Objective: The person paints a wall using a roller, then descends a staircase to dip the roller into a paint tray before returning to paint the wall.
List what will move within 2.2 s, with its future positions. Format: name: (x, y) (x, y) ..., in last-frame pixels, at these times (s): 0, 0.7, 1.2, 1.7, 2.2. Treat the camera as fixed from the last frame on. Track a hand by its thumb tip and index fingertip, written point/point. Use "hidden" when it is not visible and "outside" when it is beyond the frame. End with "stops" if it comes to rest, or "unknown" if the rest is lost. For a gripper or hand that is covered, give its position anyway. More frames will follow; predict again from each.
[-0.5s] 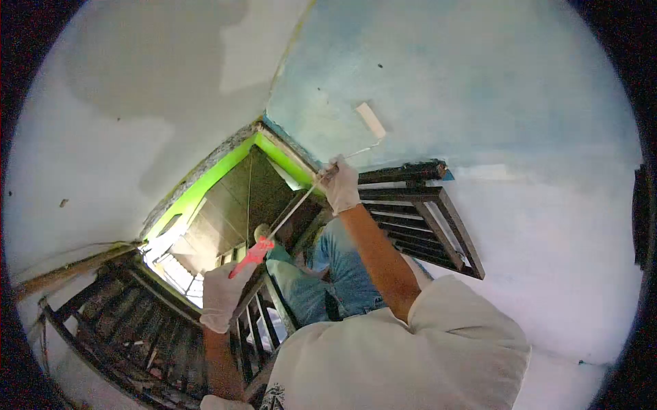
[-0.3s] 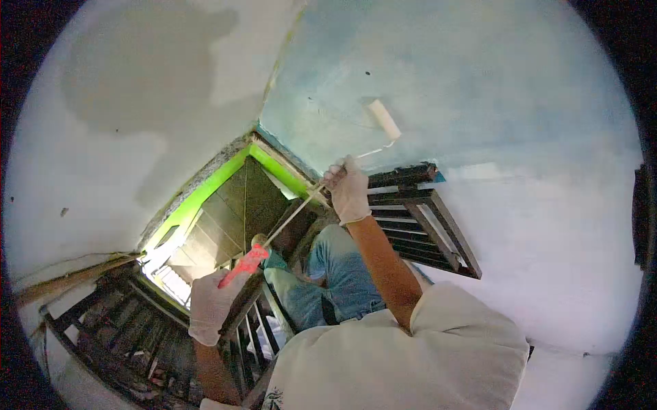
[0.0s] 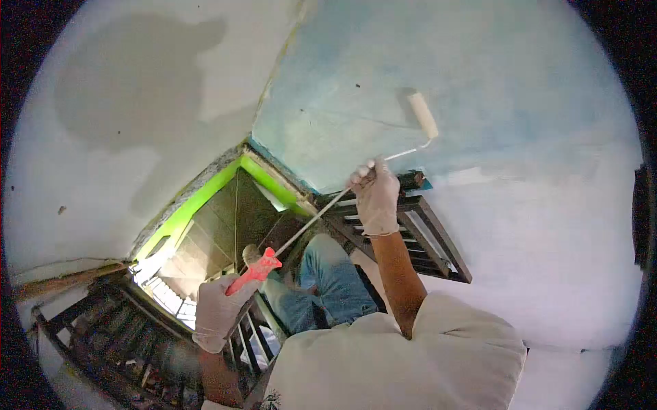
long paint roller with red handle: (344, 193) (310, 196) (366, 221) (453, 220) (520, 217)
left hand: (254, 285)/(244, 285) (248, 275)/(241, 280) (262, 293)/(253, 292) (351, 276)/(347, 274) (434, 279)/(426, 281)
right hand: (381, 157)/(371, 166) (336, 162)/(326, 171) (382, 225)/(364, 236) (488, 230)/(479, 234) (553, 237)/(551, 242)

